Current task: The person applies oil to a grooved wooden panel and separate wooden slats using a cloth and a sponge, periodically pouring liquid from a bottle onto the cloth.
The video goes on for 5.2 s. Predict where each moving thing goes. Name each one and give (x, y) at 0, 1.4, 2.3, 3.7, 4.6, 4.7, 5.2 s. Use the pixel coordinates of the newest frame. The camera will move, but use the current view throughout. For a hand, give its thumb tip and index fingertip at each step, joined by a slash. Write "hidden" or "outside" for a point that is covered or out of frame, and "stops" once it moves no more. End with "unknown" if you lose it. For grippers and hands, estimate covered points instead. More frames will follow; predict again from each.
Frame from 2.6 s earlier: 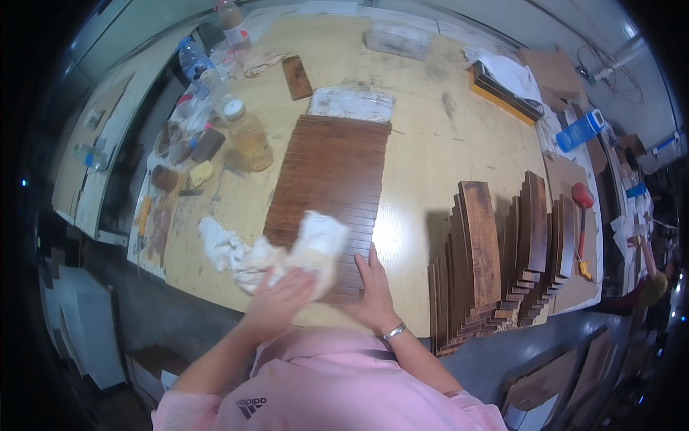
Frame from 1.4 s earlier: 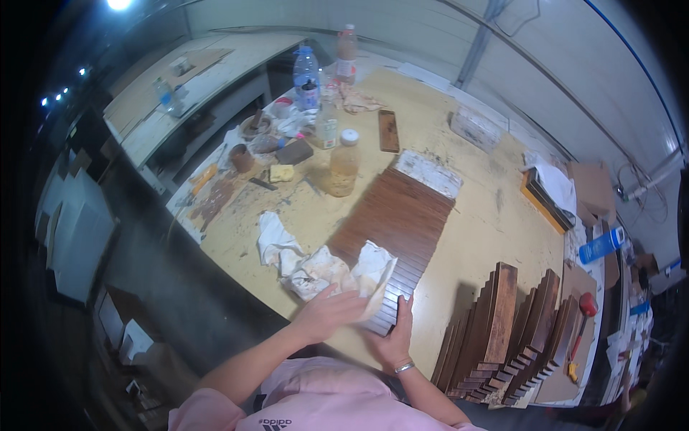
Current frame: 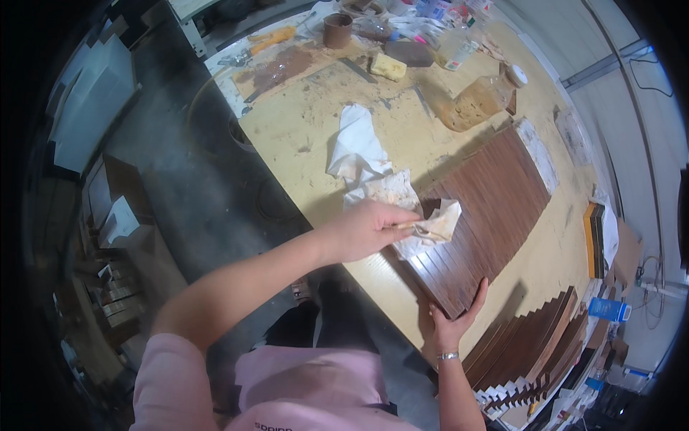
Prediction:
stained white cloth: (385, 194) (389, 193) (385, 203) (371, 150) (370, 167) (371, 167) (398, 211)
left hand: (408, 235)/(418, 221) (396, 233)/(408, 222) (375, 244)/(390, 240) (395, 201)/(389, 191) (370, 205)/(378, 208) (372, 204)/(382, 207) (386, 270)/(408, 253)
right hand: (432, 306)/(484, 279) (424, 304)/(479, 278) (416, 299)/(475, 274) stops

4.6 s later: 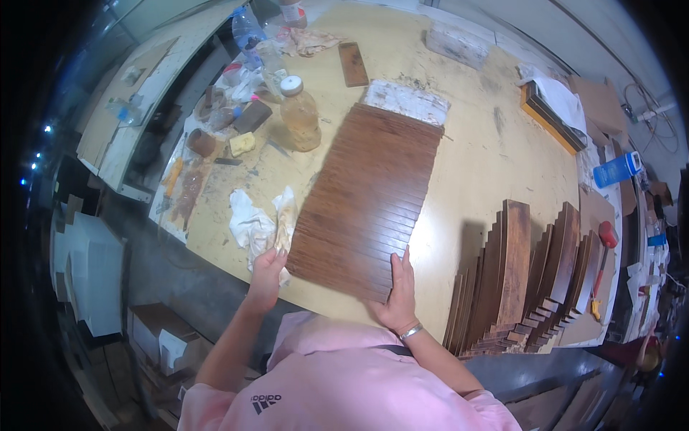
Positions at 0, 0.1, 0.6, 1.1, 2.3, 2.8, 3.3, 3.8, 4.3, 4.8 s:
stained white cloth: (264, 226) (261, 227) (296, 244) (257, 216) (269, 232) (257, 227) (290, 237) (317, 209) (316, 149) (324, 149)
left hand: (280, 250)/(290, 247) (278, 250)/(289, 246) (315, 288)/(325, 267) (267, 253)/(269, 238) (316, 262)/(317, 241) (297, 269)/(300, 253) (328, 257)/(326, 240) (330, 228)/(338, 213) (346, 175)/(352, 163) (376, 153)/(380, 136)
right hand: (363, 297)/(395, 254) (363, 297)/(395, 253) (361, 295)/(396, 251) (361, 298)/(395, 253) (373, 297)/(409, 252) (366, 295)/(399, 252) (358, 296)/(393, 251) (392, 244)/(426, 213) (408, 145)/(426, 125) (409, 146)/(420, 128)

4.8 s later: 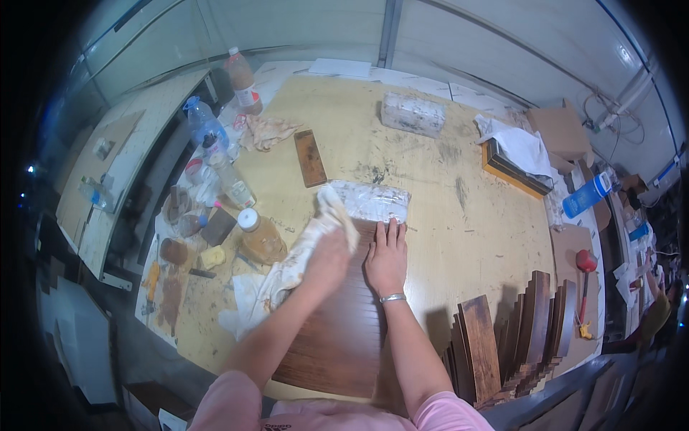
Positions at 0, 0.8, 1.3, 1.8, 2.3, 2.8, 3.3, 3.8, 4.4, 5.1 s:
stained white cloth: (293, 259) (251, 303) (257, 309) (257, 306) (252, 306) (257, 285) (281, 285) (294, 299) (240, 298) (247, 313)
white-capped bottle of amber oil: (262, 239) (264, 236) (285, 266) (291, 257) (272, 220) (281, 222) stops
left hand: (343, 257)/(346, 238) (217, 298)/(230, 285) (230, 291)/(246, 282) (231, 293)/(248, 285) (229, 295)/(242, 289) (277, 284)/(286, 276) (313, 285)/(320, 268) (317, 325)/(330, 312) (265, 323)/(269, 329) (276, 342)/(270, 324)
right hand: (375, 244)/(384, 224) (263, 253)/(269, 218) (297, 272)/(276, 258) (297, 261)/(285, 251) (272, 239)/(273, 202) (378, 259)/(395, 230) (375, 260)/(393, 233) (377, 285)/(395, 259) (372, 325)/(399, 299) unknown

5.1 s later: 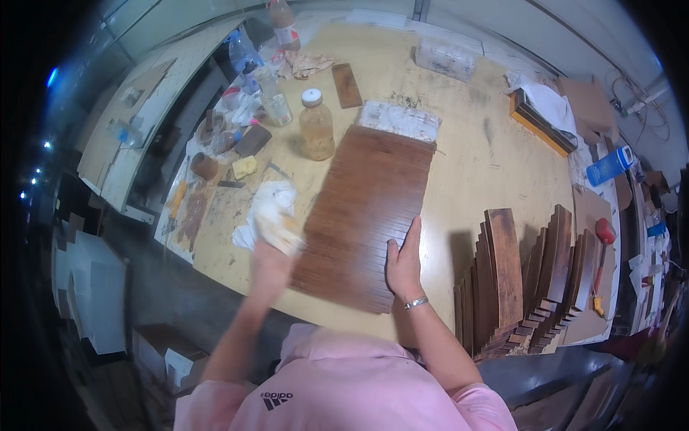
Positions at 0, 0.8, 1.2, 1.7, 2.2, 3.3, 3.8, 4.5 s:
stained white cloth: (271, 218) (287, 255) (268, 246) (296, 260) (305, 261) (275, 238) (319, 264) (279, 251)
left hand: (297, 251)/(293, 231) (301, 303)/(306, 292) (306, 295)/(307, 280) (338, 307)/(340, 291) (336, 306)/(333, 289) (309, 274)/(299, 256) (354, 320)/(355, 314) (305, 290)/(305, 277)

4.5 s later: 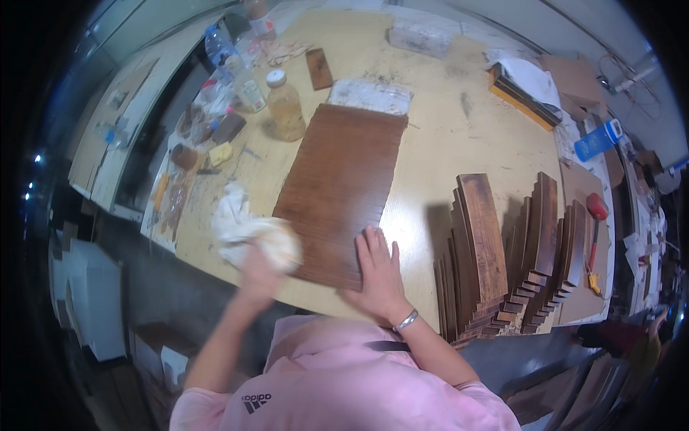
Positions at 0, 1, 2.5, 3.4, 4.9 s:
stained white cloth: (253, 232) (331, 141) (310, 164) (307, 162) (231, 120)
left hand: (281, 270)/(280, 257) (388, 142)/(385, 139) (320, 200)/(318, 181) (322, 199)/(322, 182) (126, 259)/(66, 174)
right hand: (346, 289)/(364, 234) (393, 138)/(410, 121) (104, 342)/(95, 276) (92, 358)/(56, 286) (413, 291)/(415, 289)

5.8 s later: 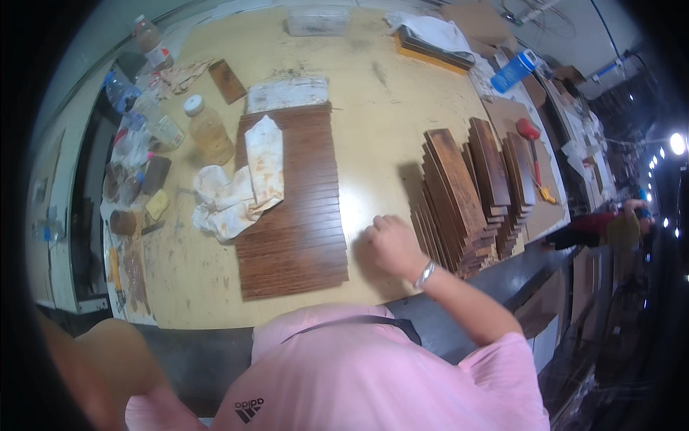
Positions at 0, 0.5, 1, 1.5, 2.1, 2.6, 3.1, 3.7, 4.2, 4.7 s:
stained white cloth: (242, 189) (248, 178) (202, 213) (249, 222) (184, 220) (223, 253) (229, 223) (180, 238) stops
brown wooden slat: (295, 290) (345, 288) (296, 309) (235, 375) (211, 337) (265, 222) (269, 297) (154, 295) (129, 240) (138, 210)
yellow sponge: (157, 204) (157, 204) (157, 204) (157, 204) (157, 204) (157, 204) (157, 204) (157, 204) (162, 200) (240, 234)
right hand: (377, 245)/(374, 241) (319, 290)/(321, 286) (316, 296)/(314, 289) (328, 256)/(321, 241) (333, 246)/(327, 230) (318, 198)/(295, 217) (326, 211)/(272, 231) (318, 224)/(287, 233) (281, 219)/(280, 203) (266, 210)/(259, 192)

